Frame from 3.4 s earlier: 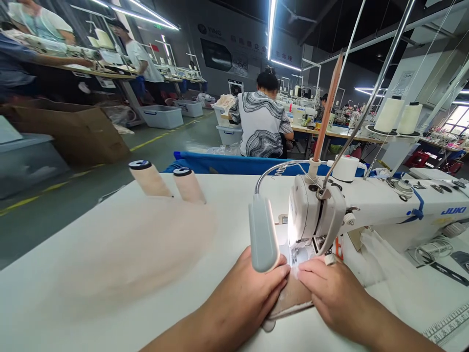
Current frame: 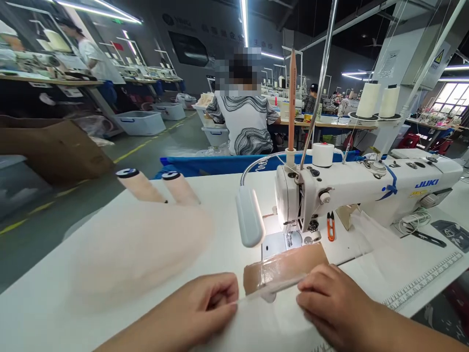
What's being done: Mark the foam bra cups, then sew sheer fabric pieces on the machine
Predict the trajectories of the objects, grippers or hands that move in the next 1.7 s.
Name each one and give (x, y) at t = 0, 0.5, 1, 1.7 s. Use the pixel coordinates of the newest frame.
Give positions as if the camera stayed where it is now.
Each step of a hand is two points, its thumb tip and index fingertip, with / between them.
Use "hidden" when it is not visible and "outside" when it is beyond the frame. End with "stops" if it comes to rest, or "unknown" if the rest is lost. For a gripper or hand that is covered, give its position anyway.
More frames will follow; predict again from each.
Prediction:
sheer white fabric piece: (270, 308) (297, 279) (291, 277) (290, 284)
right hand: (308, 309)/(298, 311) (305, 305)/(307, 290) (288, 264)/(288, 261) (293, 259)/(292, 266)

